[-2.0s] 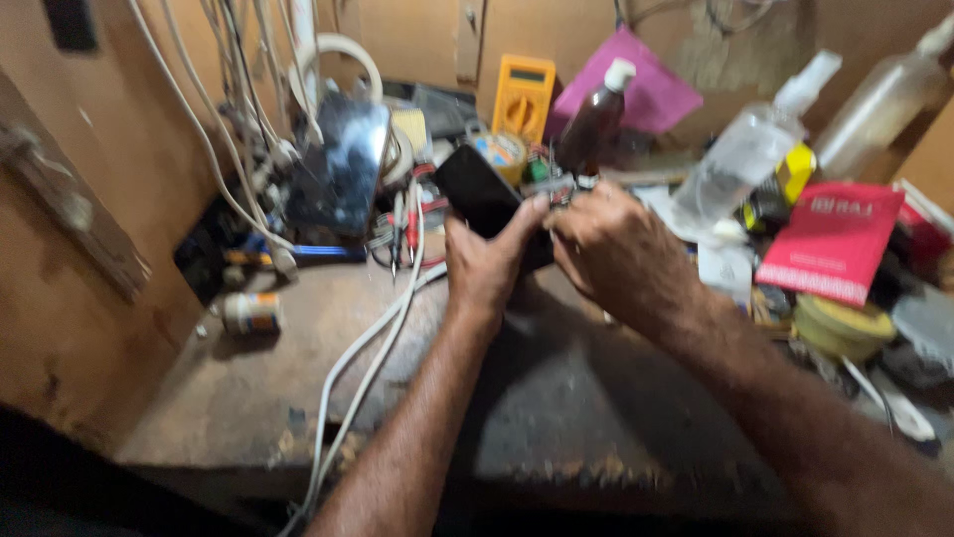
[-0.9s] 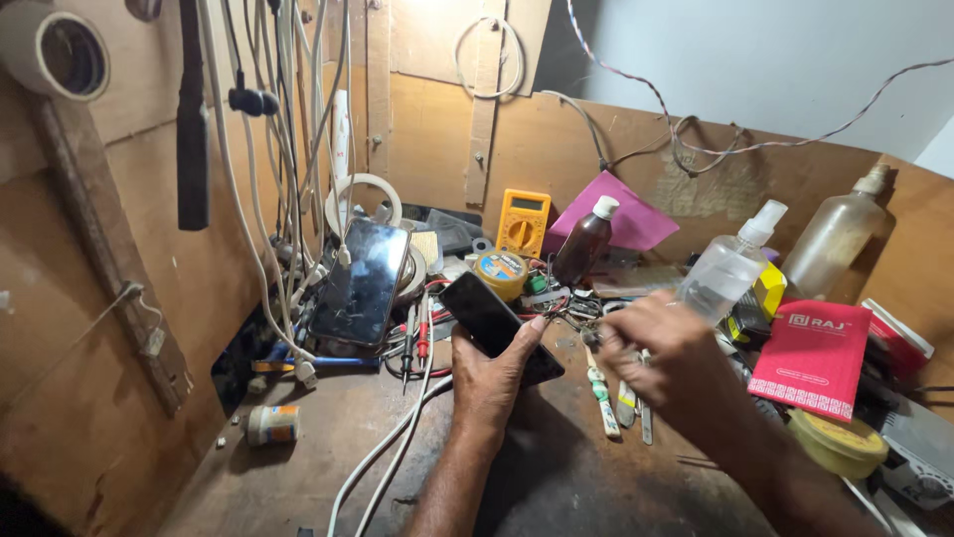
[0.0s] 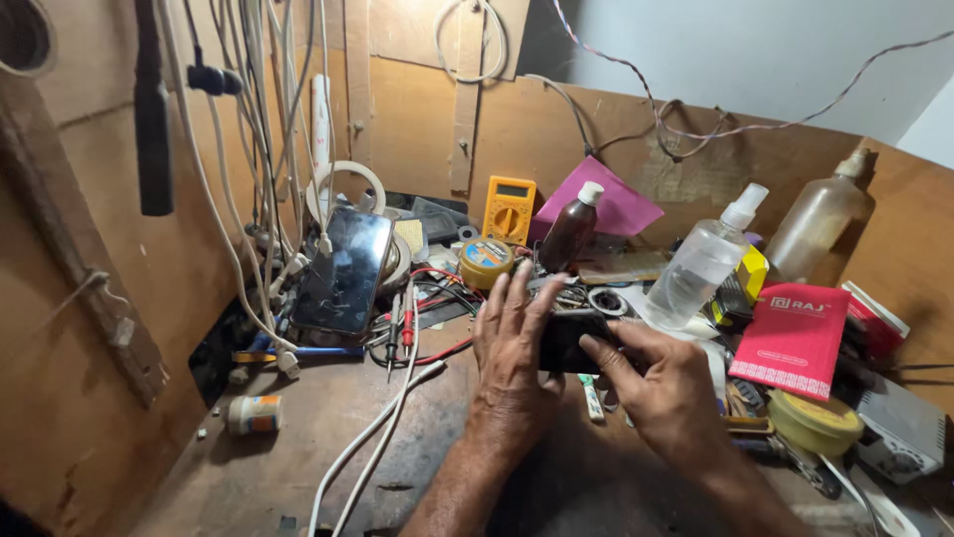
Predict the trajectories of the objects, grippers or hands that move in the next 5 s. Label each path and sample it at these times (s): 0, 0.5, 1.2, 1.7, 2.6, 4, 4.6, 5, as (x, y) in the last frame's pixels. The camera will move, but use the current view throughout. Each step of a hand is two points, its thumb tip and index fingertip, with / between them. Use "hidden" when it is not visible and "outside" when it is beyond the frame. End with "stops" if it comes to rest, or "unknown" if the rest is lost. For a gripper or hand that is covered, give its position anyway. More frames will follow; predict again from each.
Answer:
dark smartphone with grey back: (566, 342) (548, 355) (512, 339) (494, 341) stops
flat metal pry tool with blue and yellow band: (605, 364) (605, 364) (611, 365) (615, 369) (612, 326) (559, 368) stops
left hand: (550, 372)/(556, 279) (493, 326)/(528, 328) (490, 294)/(500, 298) (495, 301)/(484, 295) (495, 302)/(483, 297) (502, 301)/(481, 301) stops
right hand: (588, 352)/(587, 340) (601, 397)/(580, 361) (606, 362)/(630, 372) (611, 359)/(630, 364) (617, 325)/(610, 319) (549, 371)/(550, 345) (546, 382)/(550, 351) (554, 377)/(559, 345)

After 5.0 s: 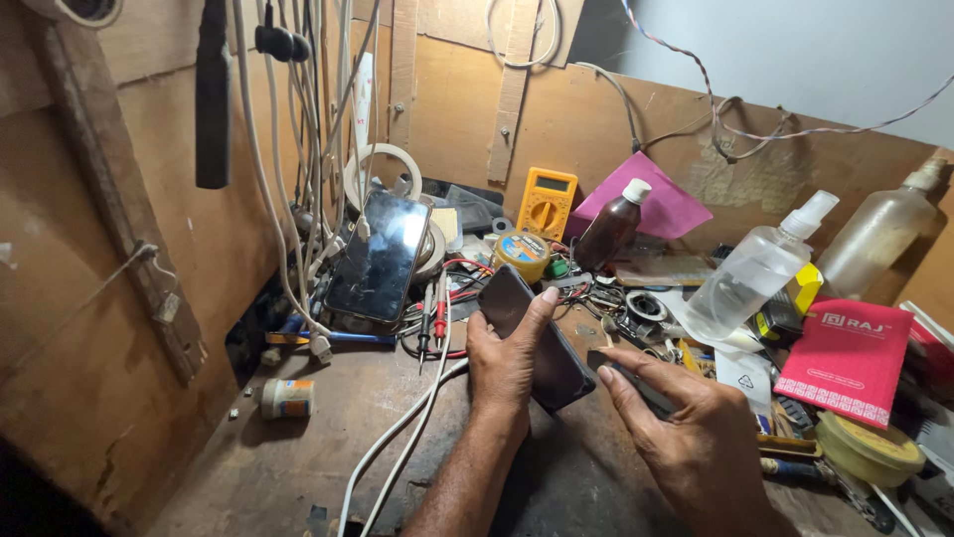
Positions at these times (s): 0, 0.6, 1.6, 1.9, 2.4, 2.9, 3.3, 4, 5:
flat metal pry tool with blue and yellow band: (634, 382) (632, 403) (623, 375) (625, 372) (619, 367) (608, 378) (609, 379) (602, 376) (605, 383)
left hand: (551, 298)/(518, 294) (552, 298)/(519, 293) (532, 296)/(533, 286) (515, 292)/(532, 288) (511, 291)/(533, 291) (519, 280)/(533, 293) (518, 285)/(540, 286) stops
right hand: (604, 381)/(611, 348) (600, 402)/(601, 364) (581, 363)/(572, 360) (588, 354)/(578, 353) (582, 349)/(575, 355) (571, 365)/(564, 362) (567, 369)/(561, 363) (568, 363)/(561, 362) (567, 367)/(565, 348)

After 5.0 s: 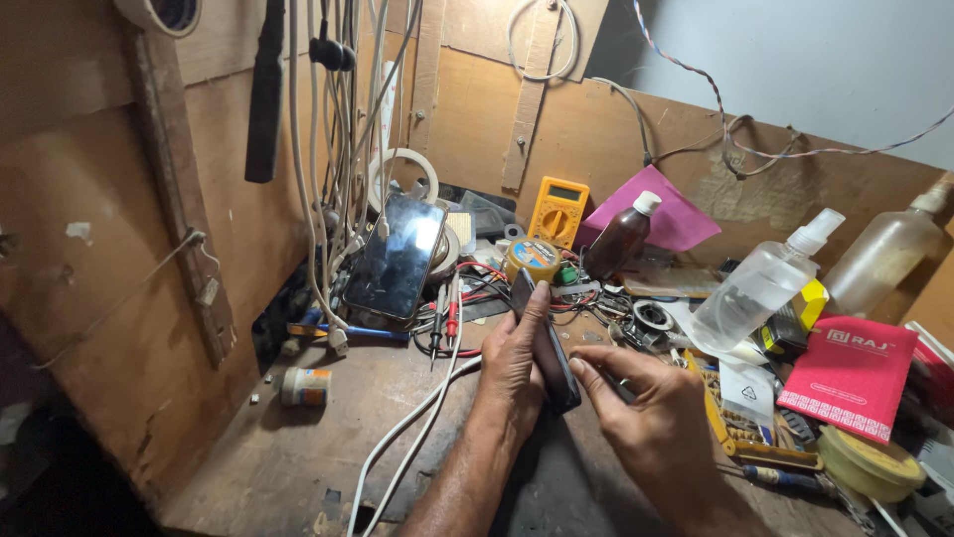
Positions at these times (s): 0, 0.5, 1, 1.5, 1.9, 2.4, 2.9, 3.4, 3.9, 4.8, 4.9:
dark smartphone with grey back: (547, 343) (549, 344) (552, 343) (550, 343) (546, 345) (545, 356) (548, 353) (578, 337) (576, 343) stops
flat metal pry tool with blue and yellow band: (616, 386) (617, 391) (622, 367) (626, 371) (622, 369) (609, 388) (613, 378) (643, 356) stops
left hand: (536, 292)/(548, 296) (539, 294)/(551, 302) (544, 292)/(551, 304) (539, 294)/(550, 300) (518, 277)/(521, 265) (516, 281)/(525, 279) (522, 285)/(524, 280) (585, 299)/(569, 280) (583, 301)/(581, 291) (579, 295)/(557, 279) (579, 295)/(557, 280)
right hand: (579, 369)/(578, 351) (590, 366)/(582, 370) (580, 357)/(576, 355) (579, 356)/(575, 355) (579, 355)/(575, 360) (580, 359)/(587, 378) (580, 370)/(595, 377) (617, 354)/(618, 364) (609, 347)/(615, 363) stops

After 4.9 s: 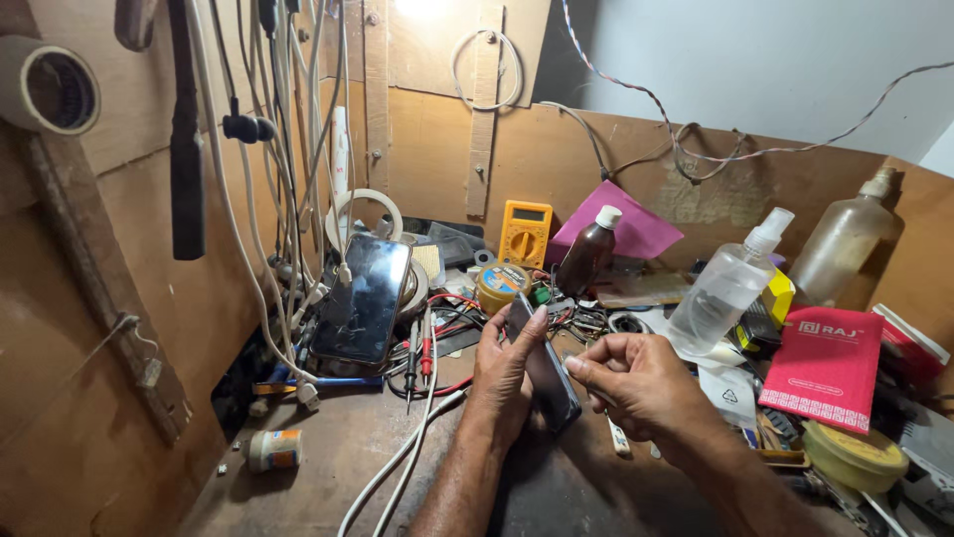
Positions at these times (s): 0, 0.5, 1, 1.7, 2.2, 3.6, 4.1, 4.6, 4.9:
dark smartphone with grey back: (544, 365) (554, 371) (561, 377) (560, 376) (559, 369) (548, 384) (535, 372) stops
flat metal pry tool with blue and yellow band: (608, 368) (617, 405) (627, 414) (626, 416) (619, 412) (621, 389) (588, 414) (590, 423) (598, 423)
left hand: (538, 317)/(519, 302) (547, 333)/(512, 314) (545, 346)/(516, 322) (521, 343)/(506, 313) (520, 332)/(511, 305) (489, 319)/(516, 304) (490, 316)/(512, 318) (491, 309)/(499, 307) (485, 310)/(501, 311)
right hand: (574, 362)/(583, 378) (600, 369)/(599, 383) (616, 381)/(607, 386) (615, 388)/(604, 394) (600, 371)/(605, 387) (582, 381)/(602, 377) (560, 406)/(586, 393) (560, 419)/(575, 399) (562, 420)/(584, 400)

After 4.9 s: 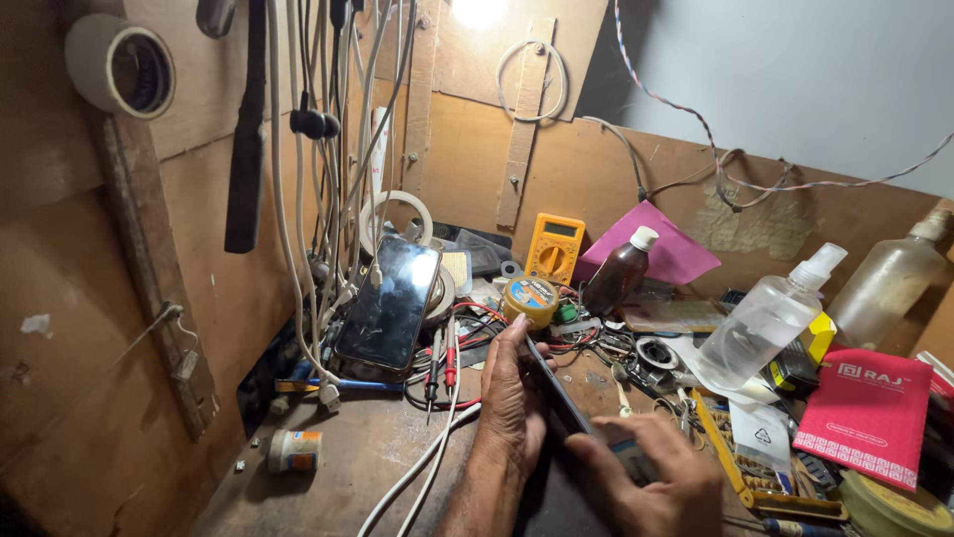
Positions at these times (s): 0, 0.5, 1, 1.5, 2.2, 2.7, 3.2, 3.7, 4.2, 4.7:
dark smartphone with grey back: (558, 391) (550, 391) (537, 397) (536, 396) (535, 397) (530, 394) (539, 396) (557, 386) stops
flat metal pry tool with blue and yellow band: (626, 449) (657, 444) (617, 455) (613, 459) (606, 455) (587, 455) (615, 446) (653, 430) stops
left hand: (515, 321)/(529, 324) (500, 321)/(521, 323) (490, 322)/(523, 316) (495, 321)/(517, 311) (494, 322)/(517, 311) (483, 324)/(515, 309) (488, 321)/(521, 305) (497, 324)/(544, 318) (539, 340)/(549, 339) (531, 336)/(543, 333)
right hand: (589, 443)/(612, 423) (624, 429)/(630, 427) (579, 449)/(588, 431) (576, 453)/(571, 439) (566, 451)/(570, 435) (552, 453)/(561, 442) (579, 439)/(597, 444) (617, 419)/(616, 427) (627, 427)/(613, 426) (612, 440)/(599, 429)

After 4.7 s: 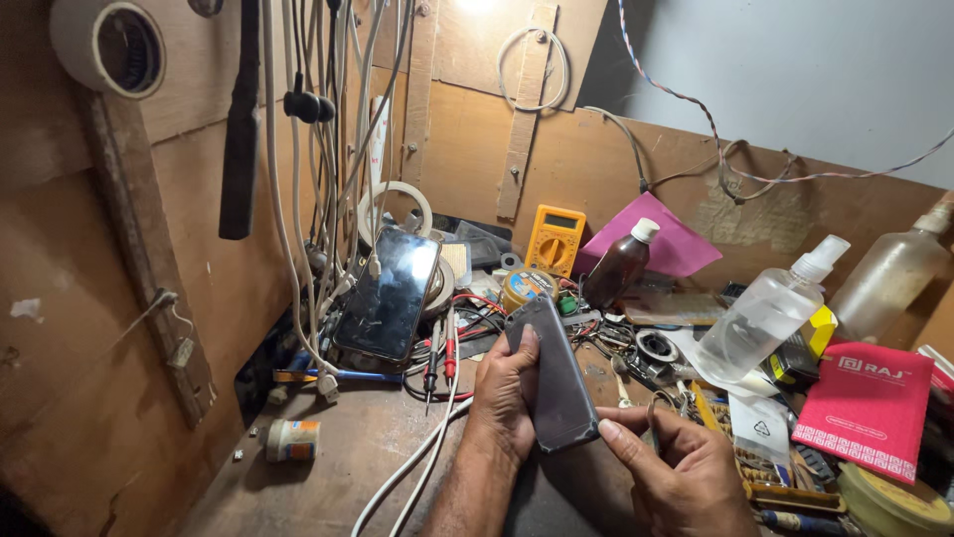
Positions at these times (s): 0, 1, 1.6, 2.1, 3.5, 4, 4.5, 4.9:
flat metal pry tool with blue and yellow band: (653, 428) (630, 407) (627, 406) (632, 407) (634, 431) (641, 423) (641, 403) (643, 407)
left hand: (530, 327)/(542, 324) (531, 328)/(541, 322) (535, 329)/(542, 323) (541, 326)/(545, 319) (544, 317)/(553, 323) (560, 326)/(523, 299) (565, 325)/(530, 295) (571, 326)/(534, 296)
right hand: (611, 432)/(598, 421) (598, 393)/(603, 375) (601, 395)/(607, 370) (607, 396)/(615, 370) (584, 419)/(598, 420) (600, 409)/(598, 405) (599, 404)/(596, 414) (599, 409)/(595, 415)

